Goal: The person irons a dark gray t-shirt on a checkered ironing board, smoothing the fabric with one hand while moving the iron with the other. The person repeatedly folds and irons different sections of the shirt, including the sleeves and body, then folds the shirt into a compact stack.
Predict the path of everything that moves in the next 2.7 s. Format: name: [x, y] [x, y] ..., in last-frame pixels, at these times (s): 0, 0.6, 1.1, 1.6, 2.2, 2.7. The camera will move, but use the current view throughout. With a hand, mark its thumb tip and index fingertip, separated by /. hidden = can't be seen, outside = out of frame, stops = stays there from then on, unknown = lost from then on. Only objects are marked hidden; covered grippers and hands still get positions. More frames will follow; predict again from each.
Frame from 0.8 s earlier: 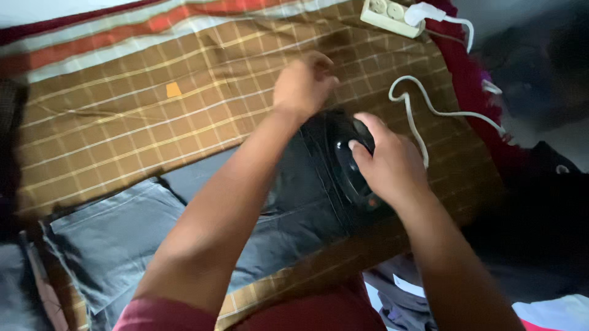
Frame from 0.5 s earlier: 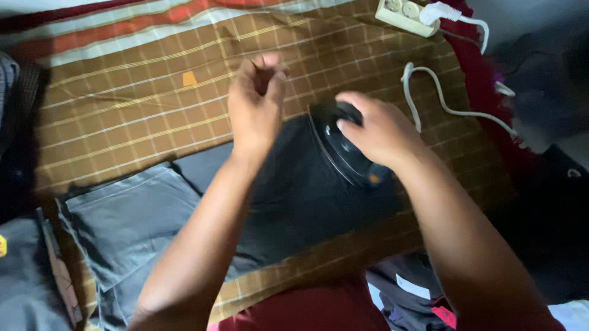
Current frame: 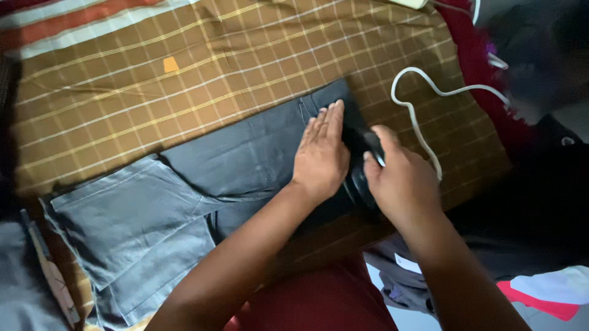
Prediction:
black clothes iron: [370, 175] [361, 109] [386, 181] [342, 103] [411, 84] [411, 84]
dark gray t-shirt: [216, 191] [216, 191] [216, 191] [216, 191] [216, 191] [192, 223]
left hand: [341, 145]/[340, 106] [337, 156]/[328, 114] [338, 153]/[328, 114] [326, 146]/[317, 110] [327, 145]/[321, 116] [317, 160]/[305, 184]
right hand: [368, 154]/[377, 127] [364, 95]/[371, 72] [391, 167]/[397, 142] [345, 84]/[346, 65] [393, 118]/[410, 117] [307, 200]/[314, 194]

